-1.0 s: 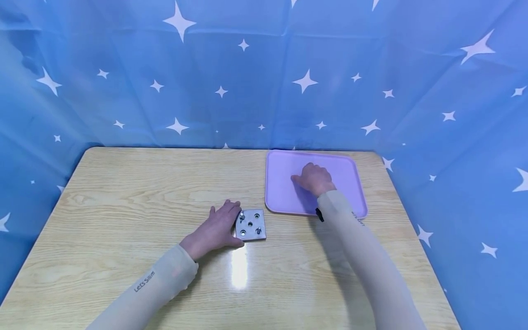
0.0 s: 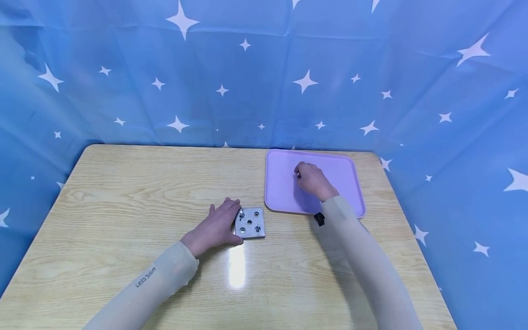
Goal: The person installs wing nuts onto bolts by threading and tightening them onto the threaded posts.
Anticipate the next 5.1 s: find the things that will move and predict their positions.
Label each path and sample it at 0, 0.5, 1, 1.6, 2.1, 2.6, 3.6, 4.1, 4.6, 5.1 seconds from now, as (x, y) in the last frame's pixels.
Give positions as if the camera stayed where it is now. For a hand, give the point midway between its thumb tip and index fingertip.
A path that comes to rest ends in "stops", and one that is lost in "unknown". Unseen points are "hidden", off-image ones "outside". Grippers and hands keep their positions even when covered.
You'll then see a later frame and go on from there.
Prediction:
small metal wing nut: (298, 173) (284, 191) (262, 217) (257, 226) stops
right hand: (304, 173) (289, 191) (268, 220) (264, 228) stops

